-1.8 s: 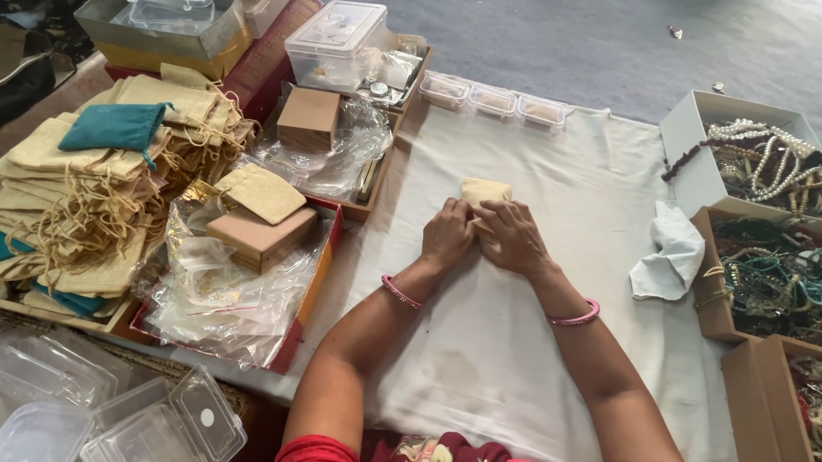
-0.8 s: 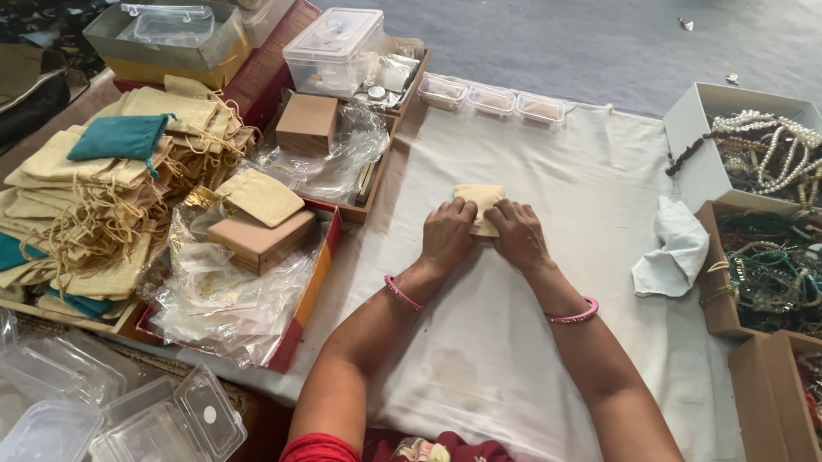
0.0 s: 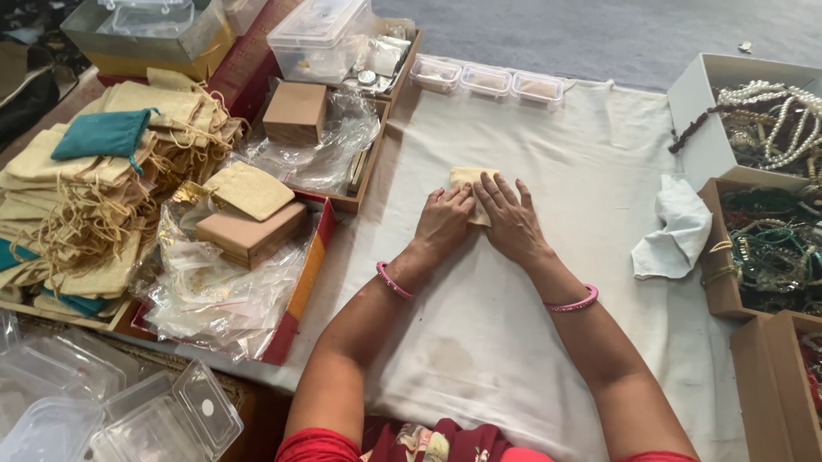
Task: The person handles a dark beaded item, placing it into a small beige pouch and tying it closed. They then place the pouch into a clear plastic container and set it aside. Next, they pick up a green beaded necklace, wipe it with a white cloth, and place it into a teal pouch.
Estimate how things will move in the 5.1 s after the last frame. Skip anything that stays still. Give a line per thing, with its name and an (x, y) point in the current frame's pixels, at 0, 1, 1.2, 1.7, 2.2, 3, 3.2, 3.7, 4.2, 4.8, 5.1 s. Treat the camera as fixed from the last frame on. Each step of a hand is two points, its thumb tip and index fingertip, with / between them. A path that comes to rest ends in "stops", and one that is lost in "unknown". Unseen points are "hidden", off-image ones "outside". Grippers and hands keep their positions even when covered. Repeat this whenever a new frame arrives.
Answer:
small beige drawstring pouch: (473, 191) (471, 195) (474, 199) (475, 197) (478, 209) (476, 211) (480, 207) (461, 203) (472, 206) stops
left hand: (475, 220)/(471, 199) (461, 212)/(462, 205) (462, 213)/(459, 198) (470, 221)/(463, 212) (475, 203)/(468, 186) (472, 212)/(459, 200) (475, 213)/(465, 192) (463, 197)/(457, 172) (470, 198)/(470, 177) (463, 208)/(465, 199) (475, 214)/(444, 191)
right hand: (478, 224)/(477, 183) (472, 233)/(472, 207) (481, 224)/(476, 205) (480, 221)/(483, 212) (488, 205)/(491, 202) (484, 215)/(488, 189) (479, 218)/(490, 187) (464, 225)/(469, 190) (478, 208)/(487, 189) (479, 216)/(482, 205) (480, 213)/(497, 201)

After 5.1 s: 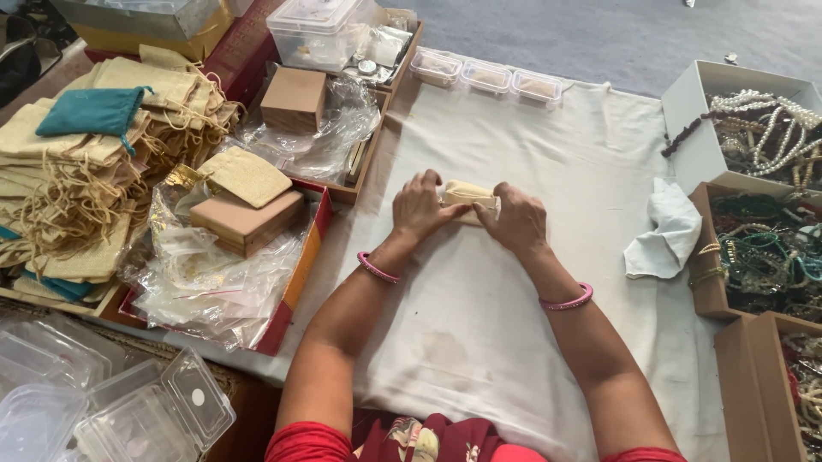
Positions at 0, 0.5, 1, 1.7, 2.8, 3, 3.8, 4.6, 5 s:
small beige drawstring pouch: (467, 200) (471, 197) (465, 199) (472, 196) (456, 196) (464, 195) (450, 194) (449, 192) (459, 185)
left hand: (473, 208)/(443, 184) (467, 198)/(461, 189) (468, 209)/(466, 193) (469, 193)/(461, 165) unknown
right hand: (478, 207)/(495, 195) (479, 202)/(486, 196) (473, 209)/(475, 198) (478, 198)/(485, 184) (458, 196)/(475, 186) (465, 196)/(483, 187) (452, 196)/(472, 184) (451, 191)/(474, 184) (459, 184)/(483, 176)

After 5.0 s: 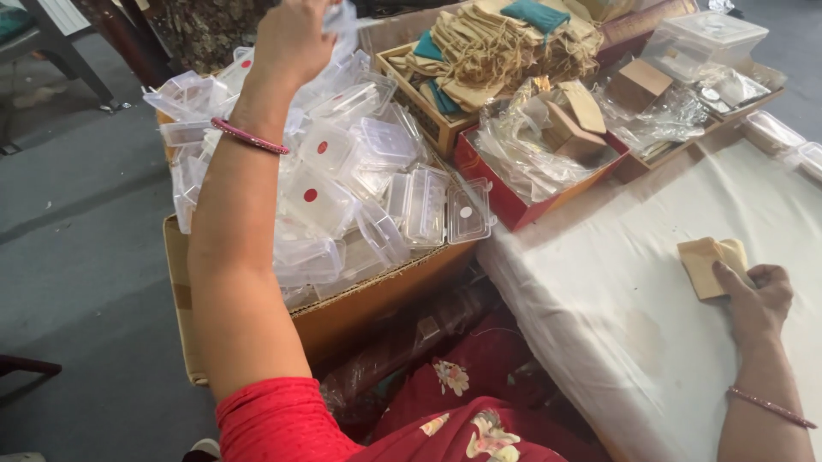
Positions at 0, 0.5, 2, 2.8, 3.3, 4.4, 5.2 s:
small beige drawstring pouch: (712, 266) (700, 273) (732, 277) (716, 288) (717, 288) (723, 284) (713, 293)
small clear plastic container: (337, 26) (450, 24) (745, 264) (731, 278) (738, 279) (736, 273) (725, 281)
left hand: (337, 34)/(333, 6) (440, 64)/(454, 24) (696, 286)/(747, 235) (694, 281)/(700, 279) (703, 277)/(714, 268) (705, 298)/(699, 282) (698, 299)/(711, 291)
right hand: (714, 264)/(745, 273) (706, 273)/(730, 282) (733, 290)/(768, 282) (721, 306)/(727, 292) (716, 298)/(738, 292) (711, 310)/(724, 313) (709, 306)/(725, 298)

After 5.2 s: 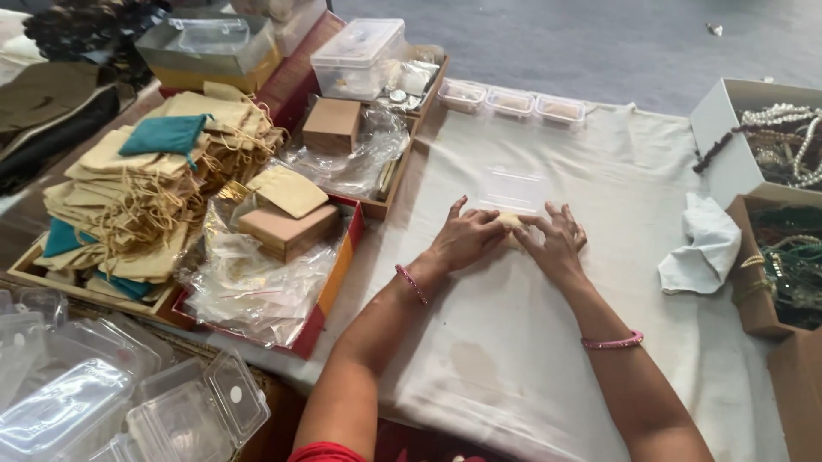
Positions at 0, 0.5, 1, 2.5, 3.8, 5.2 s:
small beige drawstring pouch: (510, 222) (516, 229) (502, 229) (498, 224) (507, 214) (568, 184)
small clear plastic container: (510, 209) (518, 216) (501, 224) (500, 221) (507, 215) (568, 183)
left hand: (503, 237)/(507, 224) (499, 232)/(489, 221) (486, 235)/(485, 215) (494, 240)/(483, 214) (500, 243)/(504, 199) (509, 250)/(504, 209)
right hand: (515, 232)/(521, 217) (519, 233)/(566, 182) (523, 241)/(518, 222) (504, 250)/(510, 215) (508, 253)/(509, 196) (572, 203)/(577, 189)

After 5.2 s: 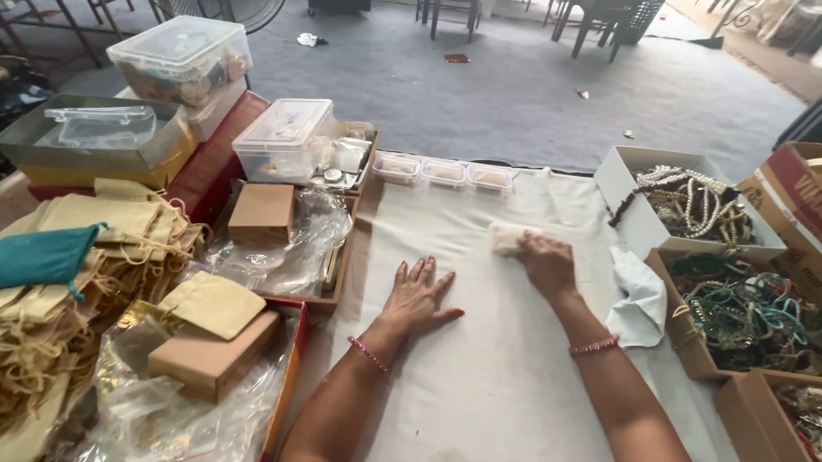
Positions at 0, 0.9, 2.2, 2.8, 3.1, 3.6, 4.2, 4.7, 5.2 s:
small beige drawstring pouch: (510, 241) (526, 173) stops
small clear plastic container: (510, 240) (526, 173) stops
green beaded necklace: hidden hidden hidden (756, 248) (715, 223) (531, 240) (470, 290) (463, 280) (457, 270)
white cloth: (637, 300) (637, 300) (637, 300) (637, 300) (637, 300) (637, 300) (614, 260) (442, 269) (496, 242)
left hand: (462, 313)/(451, 270) (464, 313)/(453, 269) (455, 296)/(444, 258) (450, 298)/(439, 261) (453, 296)/(439, 259) (436, 265)/(431, 246) (458, 295)/(457, 277) (428, 281)/(426, 270) (433, 282)/(434, 271)
right hand: (514, 256)/(517, 242) (513, 206)/(535, 185) (715, 291)/(717, 287) (791, 222)/(779, 232) (740, 175)/(738, 182) (580, 169)/(575, 168) (604, 272)/(603, 272) (461, 297)/(439, 284) (516, 256)/(507, 238)

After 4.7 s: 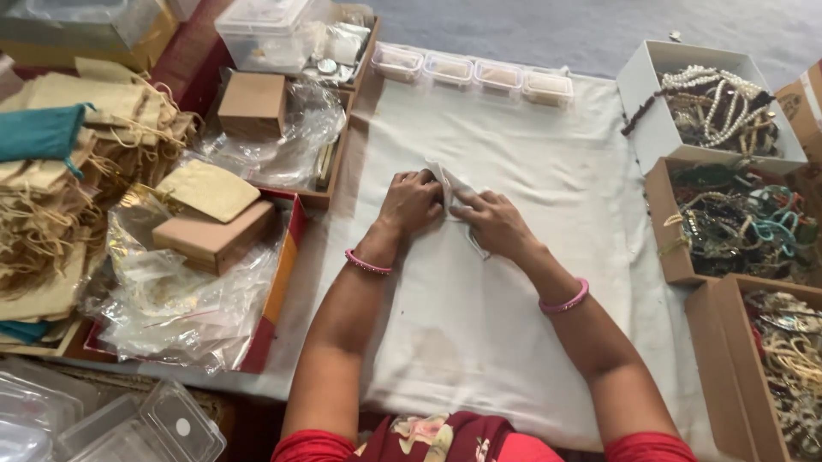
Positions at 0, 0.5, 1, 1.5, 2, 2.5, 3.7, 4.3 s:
green beaded necklace: (476, 207) (470, 197) (475, 198) (473, 209) (480, 197) (479, 196) (468, 193) (472, 196)
white cloth: (456, 195) (513, 169) (510, 176) (471, 188) (577, 138) (542, 180) (521, 168) (532, 163)
right hand: (473, 224)/(451, 210) (534, 185)/(526, 164) (523, 199)/(513, 189) (478, 218)/(477, 196) (559, 181)/(569, 151) (533, 197)/(533, 194) (546, 190)/(538, 175) (543, 194)/(540, 177)

